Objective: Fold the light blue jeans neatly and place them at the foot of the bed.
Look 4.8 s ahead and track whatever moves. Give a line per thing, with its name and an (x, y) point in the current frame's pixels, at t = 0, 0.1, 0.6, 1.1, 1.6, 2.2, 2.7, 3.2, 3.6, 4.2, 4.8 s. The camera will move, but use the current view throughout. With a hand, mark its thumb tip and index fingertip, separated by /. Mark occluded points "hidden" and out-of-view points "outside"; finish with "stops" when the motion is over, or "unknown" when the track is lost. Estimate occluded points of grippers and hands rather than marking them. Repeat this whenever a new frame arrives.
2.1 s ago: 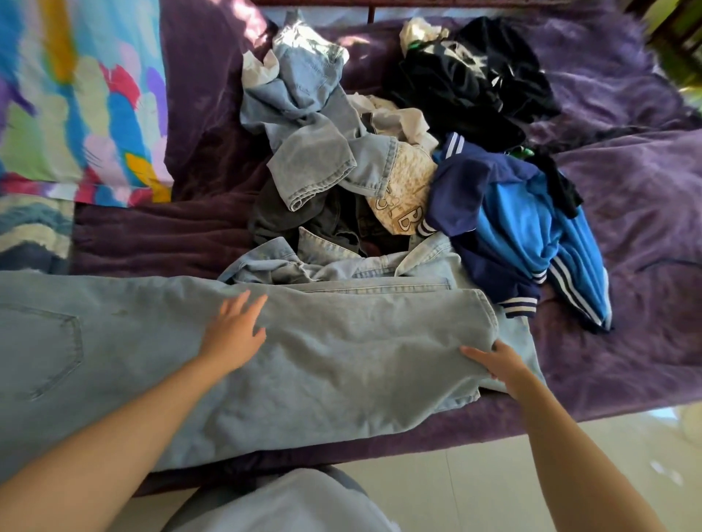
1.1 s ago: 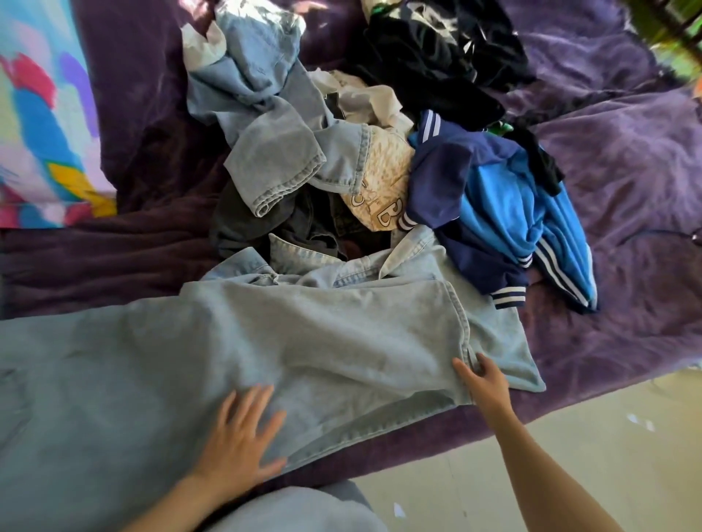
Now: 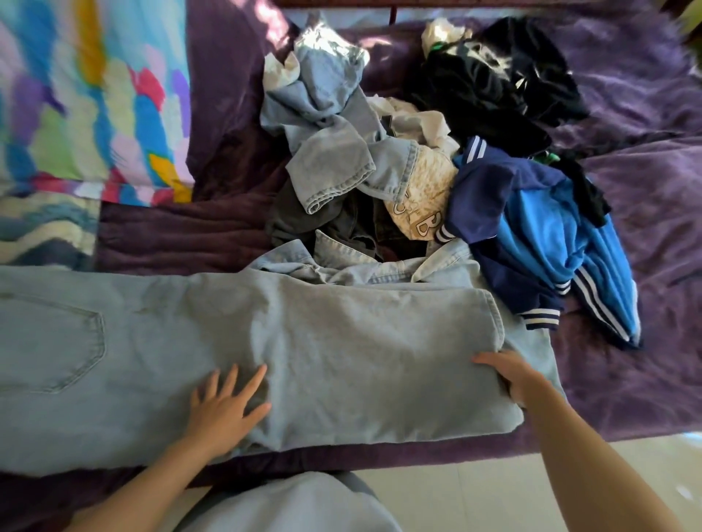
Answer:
light blue jeans: (236, 356) (240, 352) (234, 352) (90, 403) (18, 361) (56, 367) (62, 357) (61, 333) (94, 353) (67, 361) (53, 362)
left hand: (267, 401)/(259, 360) (272, 398)/(263, 361) (260, 406)/(245, 369) (53, 258)/(112, 277) outside outside (64, 354)/(65, 323) (223, 262)/(208, 275) (236, 259)/(218, 266) (191, 351)/(195, 310) outside
right hand: (467, 361)/(470, 359) (488, 341)/(496, 335) (491, 343)/(491, 345) (108, 282)/(86, 276) outside (215, 370)/(250, 345) (200, 346)/(211, 334) (226, 372)/(238, 340) (224, 367)/(233, 339) (209, 370)/(233, 348) (196, 356)/(205, 355)

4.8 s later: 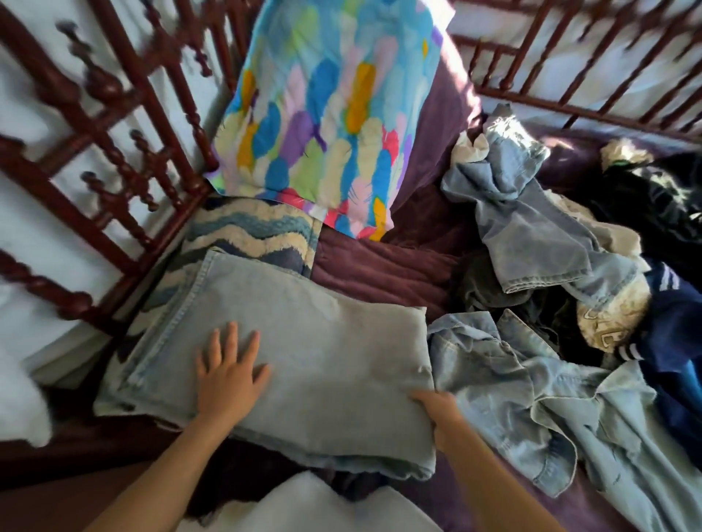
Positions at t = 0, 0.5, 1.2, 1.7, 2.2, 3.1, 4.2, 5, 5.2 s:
light blue jeans: (296, 362) (250, 345) (240, 331) (247, 327) (261, 319) outside outside outside outside
left hand: (270, 364)/(252, 338) (124, 310)/(186, 309) (167, 340)/(155, 296) (169, 453)/(190, 374) (168, 438)/(197, 384) outside outside outside outside
right hand: (406, 399)/(407, 399) (168, 334)/(184, 285) (207, 465)/(235, 394) (272, 475)/(258, 421) (292, 403)/(277, 367) outside unknown

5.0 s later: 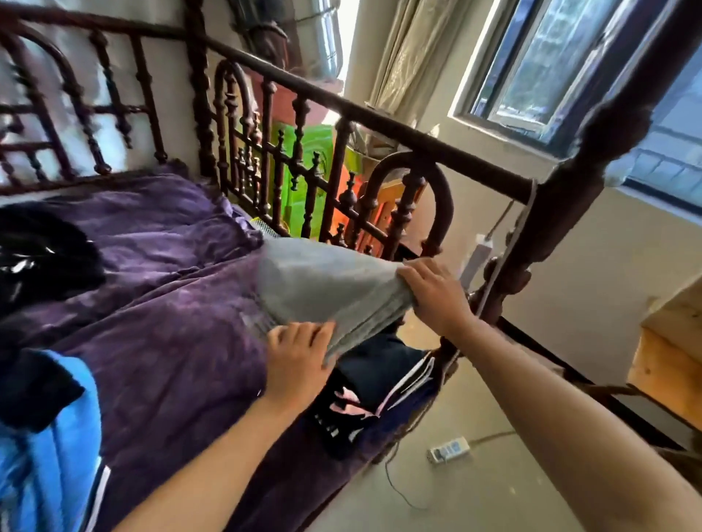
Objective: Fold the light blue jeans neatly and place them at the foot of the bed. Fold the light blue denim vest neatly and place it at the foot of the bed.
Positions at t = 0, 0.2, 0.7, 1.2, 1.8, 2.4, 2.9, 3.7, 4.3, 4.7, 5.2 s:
light blue jeans: (329, 291) (364, 350) (361, 348) (339, 340) (339, 340) hidden hidden hidden hidden hidden hidden
left hand: (331, 365)/(330, 326) (356, 412)/(358, 393) (351, 411)/(344, 403) (201, 484)/(173, 467) unknown
right hand: (407, 296)/(397, 270) (434, 388)/(418, 362) (385, 389)/(376, 383) (266, 430)/(252, 404) outside unknown

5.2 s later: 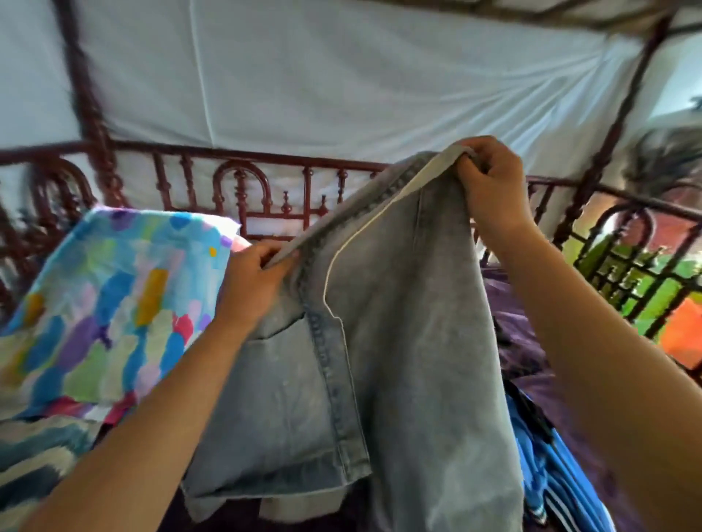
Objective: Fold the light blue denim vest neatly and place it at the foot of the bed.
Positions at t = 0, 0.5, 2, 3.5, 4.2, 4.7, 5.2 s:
light blue denim vest: (367, 351) (321, 430) (301, 422) (310, 435) (307, 457) (300, 441) (302, 405)
left hand: (295, 247)/(297, 253) (275, 358)/(272, 365) (223, 372)/(211, 345) (158, 346)/(158, 349) outside outside (254, 425)/(251, 418)
right hand: (455, 160)/(446, 146) (414, 302)/(407, 294) (404, 251)/(394, 257) (400, 311)/(398, 308) outside (325, 531)/outside (399, 283)/(397, 293)

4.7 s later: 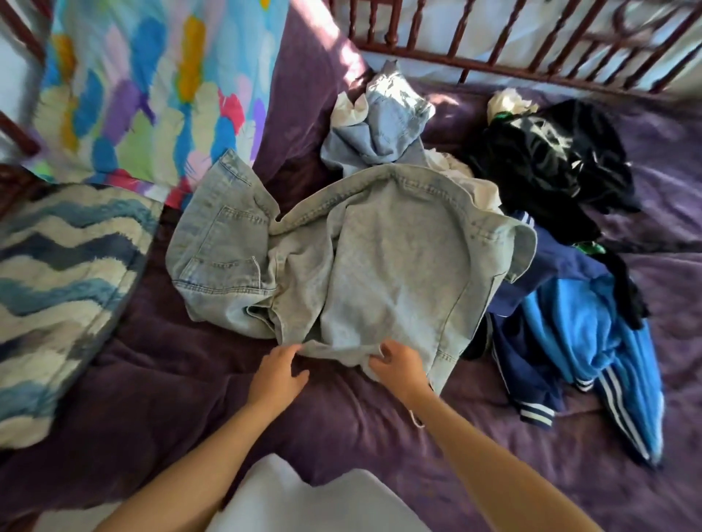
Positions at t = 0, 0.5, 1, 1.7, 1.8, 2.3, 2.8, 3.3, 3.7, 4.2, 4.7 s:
light blue denim vest: (356, 269) (369, 243) (418, 210) (389, 292) (389, 292) (396, 287) (403, 294) (383, 211) (376, 175) (449, 162) (477, 186)
left hand: (308, 368)/(297, 340) (308, 251)/(305, 241) (305, 130)/(289, 108) (342, 364)/(343, 327) (346, 372)/(351, 336) (348, 351)/(359, 326) (321, 330)/(322, 327) (141, 42)/(146, 32) outside (372, 154)/(378, 131) (414, 131)/(427, 145)
right hand: (371, 355)/(379, 362) (653, 45)/(653, 65) outside/(682, 89) (411, 382)/(407, 364) (412, 396)/(408, 380) (412, 401)/(404, 368) (409, 432)/(413, 393) outside unknown

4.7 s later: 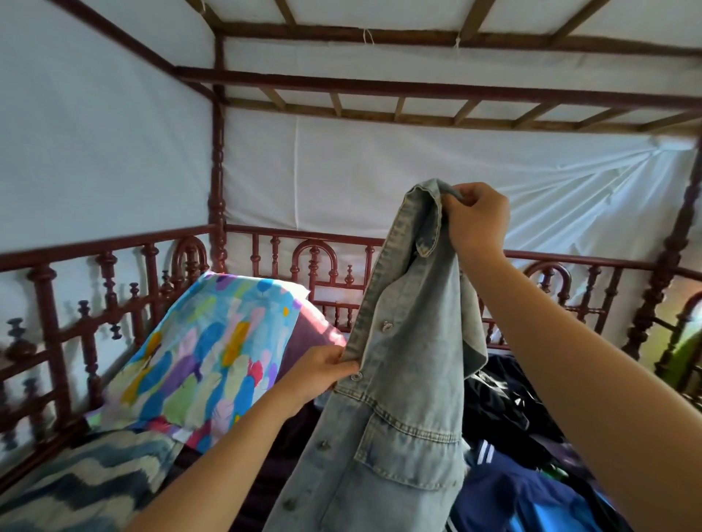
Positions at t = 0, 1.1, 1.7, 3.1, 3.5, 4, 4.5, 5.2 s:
light blue denim vest: (395, 389) (366, 373) (304, 431) (216, 516) (222, 517) (223, 491) outside (264, 529)
left hand: (358, 364)/(364, 369) (276, 213)/(287, 210) (194, 340)/(193, 337) outside outside outside/(226, 527) outside (271, 518)/(266, 517)
right hand: (450, 191)/(445, 191) (512, 198)/(508, 196) (367, 277)/(372, 280) outside outside/(382, 510) (358, 479)/(365, 485) outside (346, 487)/(363, 469)

